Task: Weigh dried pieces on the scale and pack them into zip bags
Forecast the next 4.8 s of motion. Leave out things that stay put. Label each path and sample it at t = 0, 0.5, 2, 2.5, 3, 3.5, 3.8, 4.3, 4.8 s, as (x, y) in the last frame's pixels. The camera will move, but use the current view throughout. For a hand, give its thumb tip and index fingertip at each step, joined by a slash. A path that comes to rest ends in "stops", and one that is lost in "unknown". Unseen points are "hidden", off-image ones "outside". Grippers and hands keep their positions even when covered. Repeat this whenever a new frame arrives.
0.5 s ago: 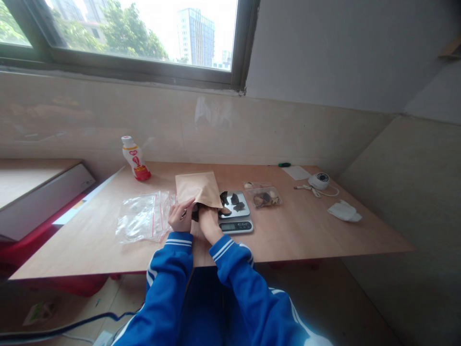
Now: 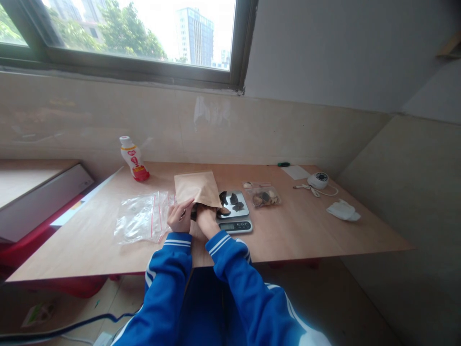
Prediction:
small tan dried slice: hidden hidden (217, 207) (238, 208) stops
left hand: (192, 203)/(193, 200) (193, 203)/(193, 200) (192, 202)/(192, 200) (191, 203)/(192, 200) (190, 203)/(191, 199) (182, 199)/(182, 195) (183, 199)/(182, 195) (195, 209)/(204, 202) (220, 219)/(230, 213)
right hand: (198, 209)/(197, 203) (200, 207)/(199, 206) (223, 212)/(220, 208) (241, 213)/(239, 213) (259, 216)/(253, 213) (235, 219)/(231, 209) (243, 222)/(240, 210) (248, 220)/(242, 210) (239, 210)/(235, 203)

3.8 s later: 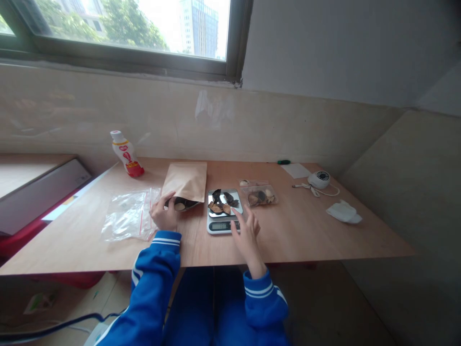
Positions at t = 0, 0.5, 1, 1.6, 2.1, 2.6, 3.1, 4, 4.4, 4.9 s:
brown oval dried slice: (215, 208) (215, 208) (215, 208) (215, 208) (215, 208) (215, 208) (215, 208) (233, 201) (264, 218) (264, 217)
left hand: (173, 197)/(173, 192) (185, 208)/(194, 200) (210, 219)/(222, 212) (210, 206)/(215, 199) (205, 204)/(209, 196) (177, 207)/(179, 203) (175, 208)/(174, 202) (179, 204)/(175, 205) (178, 206)/(175, 206) (179, 218)/(178, 219)
right hand: (235, 222)/(232, 210) (240, 220)/(234, 210) (232, 209)/(228, 202) (236, 197)/(231, 196) (238, 196)/(233, 194) (244, 201)/(238, 197) (253, 219)/(248, 214) (243, 210)/(240, 206) (268, 223)/(265, 222) (268, 224)/(265, 220)

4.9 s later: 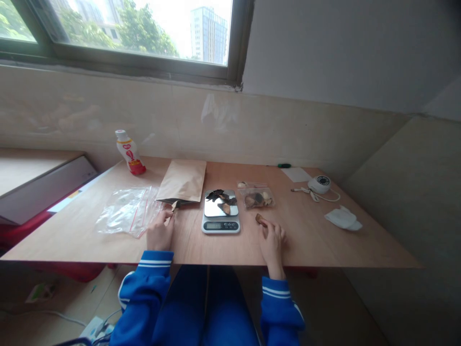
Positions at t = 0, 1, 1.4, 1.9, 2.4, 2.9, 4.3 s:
pale oval dried slice: (174, 206) (213, 208) stops
dark ragged dried piece: (232, 202) (232, 202) (232, 202) (232, 202) (233, 200) hidden (250, 214)
left hand: (175, 215)/(174, 217) (197, 210)/(200, 210) (196, 211)/(200, 213) (197, 212)/(200, 214) (197, 212)/(200, 214) (197, 211)/(200, 214) (205, 214)/(208, 204)
right hand: (263, 226)/(261, 222) (263, 227)/(260, 224) (263, 227)/(260, 224) (264, 227)/(261, 223) (238, 204)/(232, 199) (226, 209)/(224, 203) (265, 222)/(263, 217)

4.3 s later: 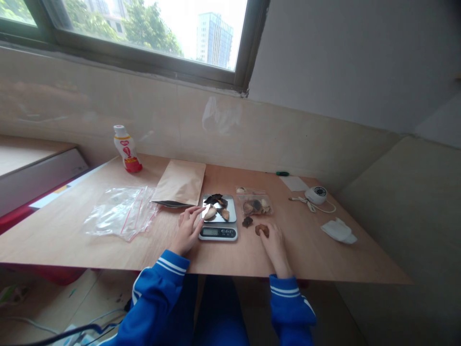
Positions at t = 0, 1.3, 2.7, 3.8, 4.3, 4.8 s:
clear zip bag with red seal: hidden hidden (194, 201) (195, 217) (192, 216) (185, 222)
brown oval dried slice: (262, 230) (231, 210) (231, 210) (228, 211) (227, 194) hidden
small tan dried slice: (225, 214) (225, 214) (225, 214) (222, 211) (223, 192) hidden
left hand: (202, 219)/(206, 209) (190, 215)/(195, 210) (194, 240)/(201, 220) (183, 215)/(183, 212) (180, 215)/(180, 212) (173, 217)/(173, 215)
right hand: (263, 231)/(260, 226) (253, 223)/(252, 215) (204, 220)/(199, 217) (224, 216)/(224, 208) (224, 199)/(227, 191) (209, 217)/(204, 210)

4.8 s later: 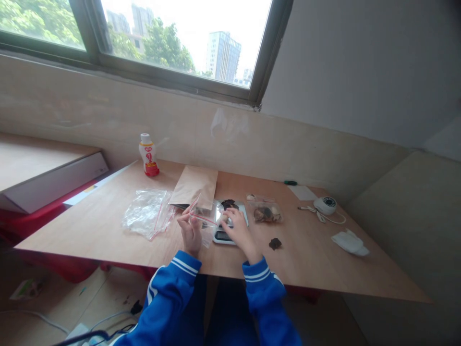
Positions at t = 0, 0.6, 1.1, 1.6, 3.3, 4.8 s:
clear zip bag with red seal: (204, 224) (203, 225) (202, 231) (203, 230) (205, 234) (231, 250)
right hand: (224, 220)/(220, 213) (235, 203)/(229, 196) (227, 209)/(224, 204) (238, 201)/(234, 199) (218, 227)/(217, 220) (260, 236)/(247, 227)

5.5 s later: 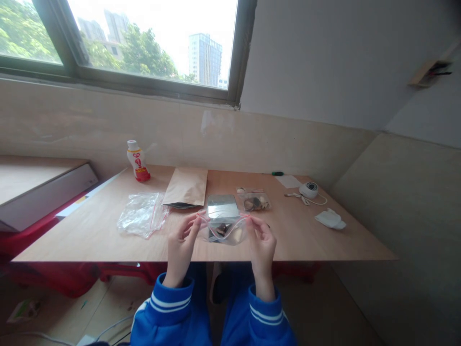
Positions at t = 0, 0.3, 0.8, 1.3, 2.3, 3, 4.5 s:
clear zip bag with red seal: (224, 229) (226, 228) (227, 228) (221, 230) (222, 230) (219, 231) (217, 236)
pale oval dried slice: (237, 234) (237, 232) (239, 231) (232, 233) (230, 233) (228, 234) (226, 240)
left hand: (199, 219)/(201, 217) (197, 220)/(200, 219) (201, 217)/(203, 218) (201, 220)/(201, 222) (200, 222)/(201, 221) (197, 222)/(197, 223) (201, 229)/(201, 226)
right hand: (249, 220)/(246, 218) (257, 219)/(254, 218) (258, 218)/(255, 216) (245, 218)/(241, 216) (244, 221)/(240, 219) (241, 221)/(240, 222) (233, 227)/(228, 225)

